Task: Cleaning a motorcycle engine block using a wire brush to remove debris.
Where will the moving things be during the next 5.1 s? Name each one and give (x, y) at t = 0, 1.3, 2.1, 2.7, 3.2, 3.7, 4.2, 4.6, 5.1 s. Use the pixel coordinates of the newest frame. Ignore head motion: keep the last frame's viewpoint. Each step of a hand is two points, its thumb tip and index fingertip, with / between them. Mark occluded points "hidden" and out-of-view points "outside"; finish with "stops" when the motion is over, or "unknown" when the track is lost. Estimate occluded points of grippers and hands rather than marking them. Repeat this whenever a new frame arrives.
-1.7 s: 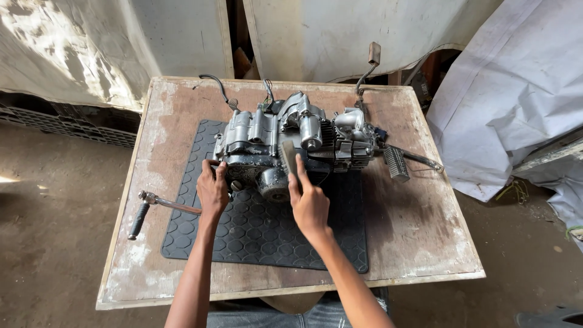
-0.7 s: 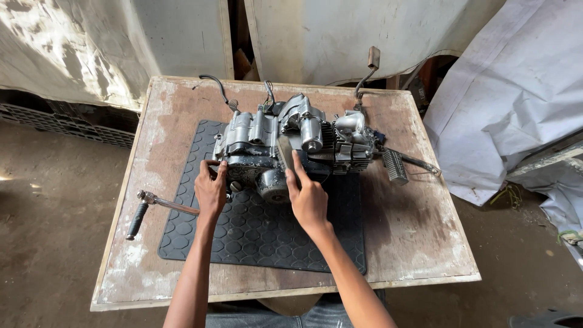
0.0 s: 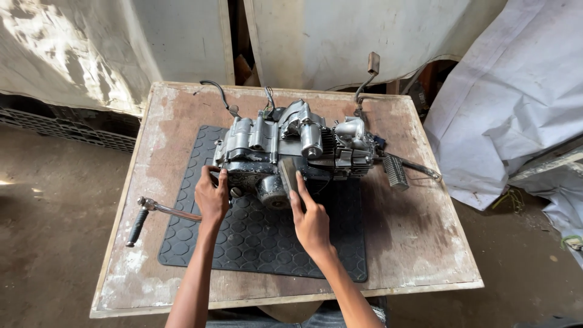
wooden-handled wire brush: (296, 196) (294, 202) (301, 198) (304, 209) (306, 197) (298, 209) (279, 216) (269, 221) (290, 207)
right hand: (292, 196)/(296, 173) (285, 202)/(289, 179) (296, 183)/(298, 163) (304, 202)/(300, 187) (303, 183)/(296, 170) (296, 194)/(286, 182) (270, 214)/(264, 193) (258, 218)/(253, 197) (282, 207)/(279, 184)

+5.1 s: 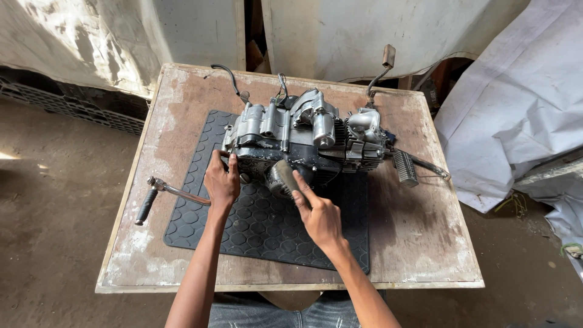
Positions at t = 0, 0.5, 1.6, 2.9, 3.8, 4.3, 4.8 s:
wooden-handled wire brush: (302, 196) (316, 184) (269, 228) (265, 170) (271, 163) (287, 170) (308, 166)
silver and black motorcycle engine: (301, 146) (301, 146) (301, 146) (301, 146) (305, 143) (310, 144) (318, 144)
left hand: (233, 154)/(228, 157) (233, 154)/(229, 157) (232, 155)/(229, 159) (265, 180)/(271, 154) (285, 159)/(282, 159) (294, 170)/(297, 162) (329, 171)/(325, 158)
right hand: (294, 195)/(291, 172) (308, 181)/(313, 158) (258, 226)/(257, 206) (325, 136)/(321, 119) (350, 120)/(341, 114) (357, 123)/(349, 112) (366, 128)/(359, 124)

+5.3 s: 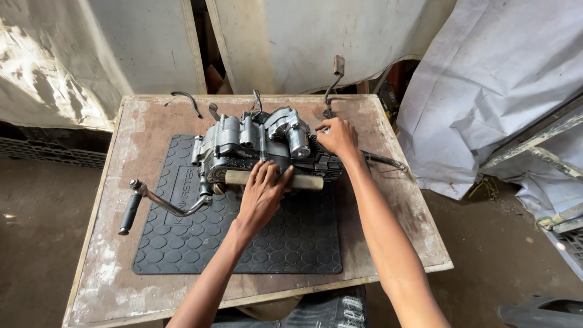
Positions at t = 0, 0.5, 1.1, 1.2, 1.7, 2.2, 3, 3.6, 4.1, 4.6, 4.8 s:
wooden-handled wire brush: (274, 179) (281, 178) (271, 179) (265, 183) (247, 180) (226, 188) (242, 185) (236, 185) (246, 180) (260, 179) (241, 188)
left hand: (289, 187)/(291, 169) (288, 202)/(301, 171) (275, 192)/(290, 172) (267, 196)/(283, 176) (251, 186)/(263, 173) (243, 188)/(240, 176) (257, 186)/(257, 174) (250, 187)/(250, 175) (259, 181)/(261, 171) (277, 184)/(277, 173) (254, 193)/(255, 182)

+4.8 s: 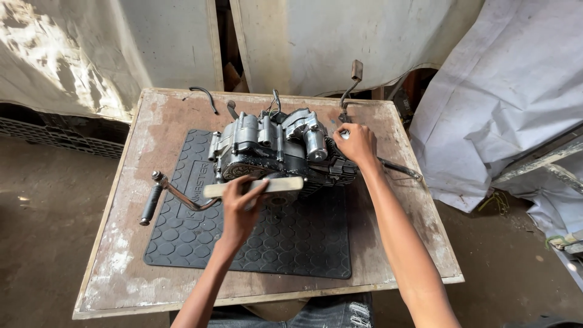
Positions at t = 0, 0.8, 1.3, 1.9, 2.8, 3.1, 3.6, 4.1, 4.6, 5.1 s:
wooden-handled wire brush: (254, 187) (251, 184) (244, 184) (282, 194) (268, 194) (277, 196) (257, 194) (260, 188) stops
left hand: (266, 193)/(268, 182) (263, 187)/(265, 176) (256, 188)/(259, 177) (299, 202)/(295, 190) (283, 198)/(284, 181) (301, 191)/(295, 184) (280, 183)/(276, 181) (286, 183)/(283, 182) stops

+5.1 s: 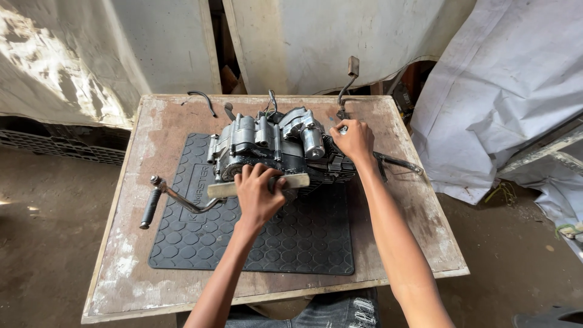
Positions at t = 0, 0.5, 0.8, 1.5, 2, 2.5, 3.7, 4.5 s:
wooden-handled wire brush: (259, 186) (254, 187) (266, 180) (272, 174) (289, 155) (293, 183) (301, 189) (306, 197)
left hand: (284, 180)/(280, 177) (280, 182)/(277, 176) (294, 182)/(289, 173) (290, 173)/(284, 161) (287, 148)/(272, 138) (215, 158)/(209, 162) (239, 172)/(213, 162) (239, 174)/(214, 161)
right hand: (334, 131)/(335, 132) (334, 130)/(336, 131) (334, 130)/(336, 131) (334, 129)/(337, 121) (283, 170)/(292, 137) (293, 192)/(285, 175) (303, 197)/(302, 179) (308, 204)/(309, 188)

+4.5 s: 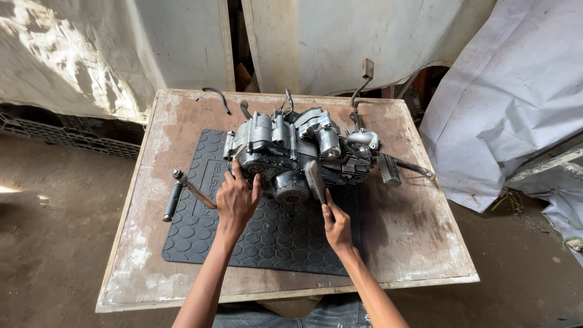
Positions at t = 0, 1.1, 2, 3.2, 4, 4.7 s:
wooden-handled wire brush: (322, 200) (320, 204) (312, 173) (304, 155) (303, 165) (303, 160)
left hand: (258, 174)/(234, 161) (260, 177)/(233, 163) (271, 181)/(230, 163) stops
right hand: (324, 207)/(325, 191) (321, 214)/(323, 198) (311, 180)/(312, 163) (302, 163)/(306, 148) (298, 181)/(306, 159) (298, 173)/(308, 151)

